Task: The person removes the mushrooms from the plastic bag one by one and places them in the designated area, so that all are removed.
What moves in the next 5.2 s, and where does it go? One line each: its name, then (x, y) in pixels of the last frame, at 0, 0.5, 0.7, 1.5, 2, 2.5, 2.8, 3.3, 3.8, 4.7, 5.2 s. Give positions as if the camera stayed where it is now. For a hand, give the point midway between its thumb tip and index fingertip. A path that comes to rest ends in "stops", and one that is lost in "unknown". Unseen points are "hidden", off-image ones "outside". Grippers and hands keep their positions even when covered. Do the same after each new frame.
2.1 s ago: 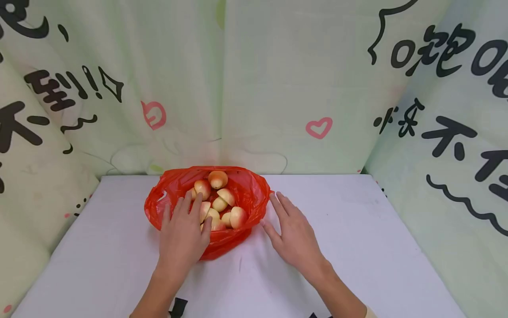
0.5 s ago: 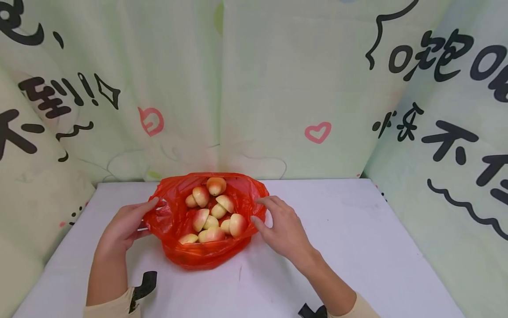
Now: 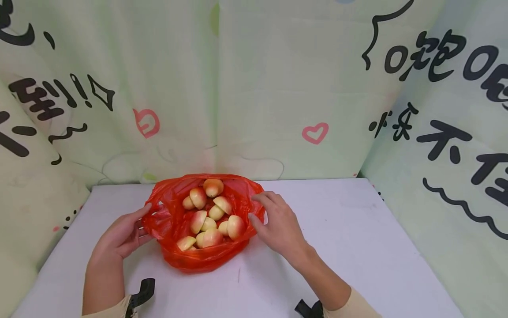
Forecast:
red-capped mushroom: (233, 228) (233, 228) (233, 228) (233, 228) (230, 228) (230, 228) (230, 228) (229, 228) (230, 226) (232, 219) (236, 214)
right hand: (257, 207) (244, 205) (240, 207) (236, 216) (234, 222) (233, 226) (235, 228) (234, 229) (236, 225) (237, 220) (241, 216)

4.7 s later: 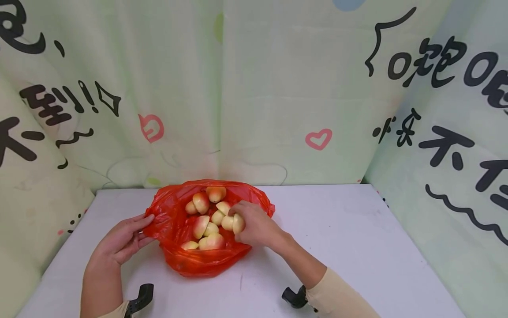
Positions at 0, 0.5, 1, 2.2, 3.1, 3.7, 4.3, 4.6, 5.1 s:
red-capped mushroom: (235, 223) (239, 218) (246, 210) (275, 184) (285, 191) (285, 199) (284, 199) stops
right hand: (240, 225) (243, 220) (249, 212) (276, 186) (289, 192) (289, 199) (288, 199) (288, 195) (283, 186)

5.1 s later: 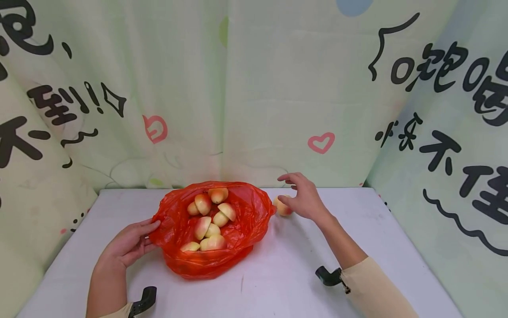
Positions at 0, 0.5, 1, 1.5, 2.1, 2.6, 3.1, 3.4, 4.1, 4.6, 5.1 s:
right hand: (285, 188) (264, 191) (245, 206) (227, 220) (218, 235) (215, 239) (213, 244) (212, 245) (216, 246) stops

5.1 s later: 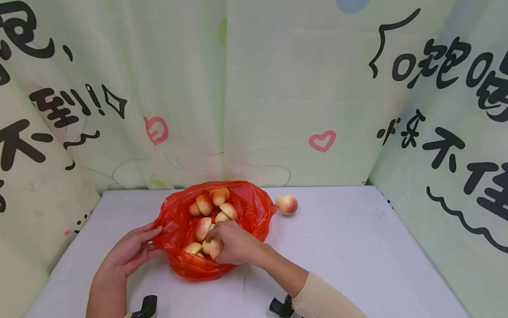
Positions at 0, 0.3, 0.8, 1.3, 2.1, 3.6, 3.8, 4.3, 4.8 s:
red-capped mushroom: (213, 248) (215, 243) (222, 235) (233, 224) (261, 212) (297, 222) stops
right hand: (219, 249) (221, 245) (228, 234) (239, 224) (265, 213) (300, 221) stops

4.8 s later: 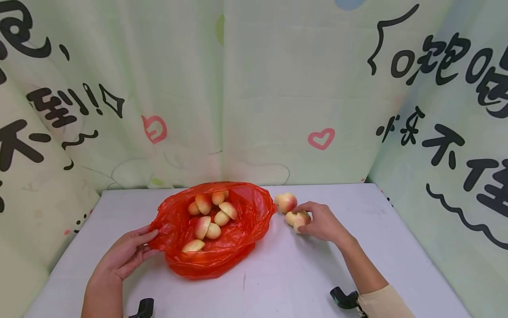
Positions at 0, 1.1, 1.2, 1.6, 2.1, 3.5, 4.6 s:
right hand: (302, 219) (302, 213) (302, 212) (301, 207) (294, 198) (251, 207) (208, 230)

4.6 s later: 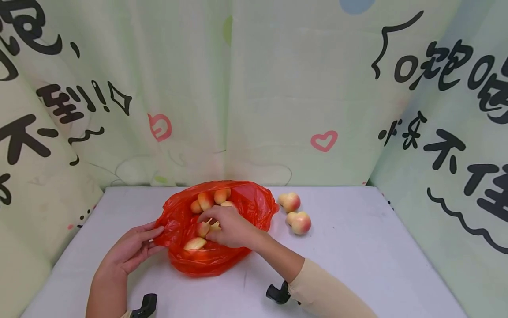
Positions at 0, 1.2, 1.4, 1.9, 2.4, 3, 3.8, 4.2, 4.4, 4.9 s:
red-capped mushroom: (195, 245) (194, 247) (194, 248) (194, 252) (195, 253) (195, 250) (201, 240) (205, 233) (207, 231) (217, 224)
right hand: (211, 228) (199, 243) (199, 246) (199, 253) (200, 254) (201, 250) (207, 240) (210, 235) (213, 233) (220, 227)

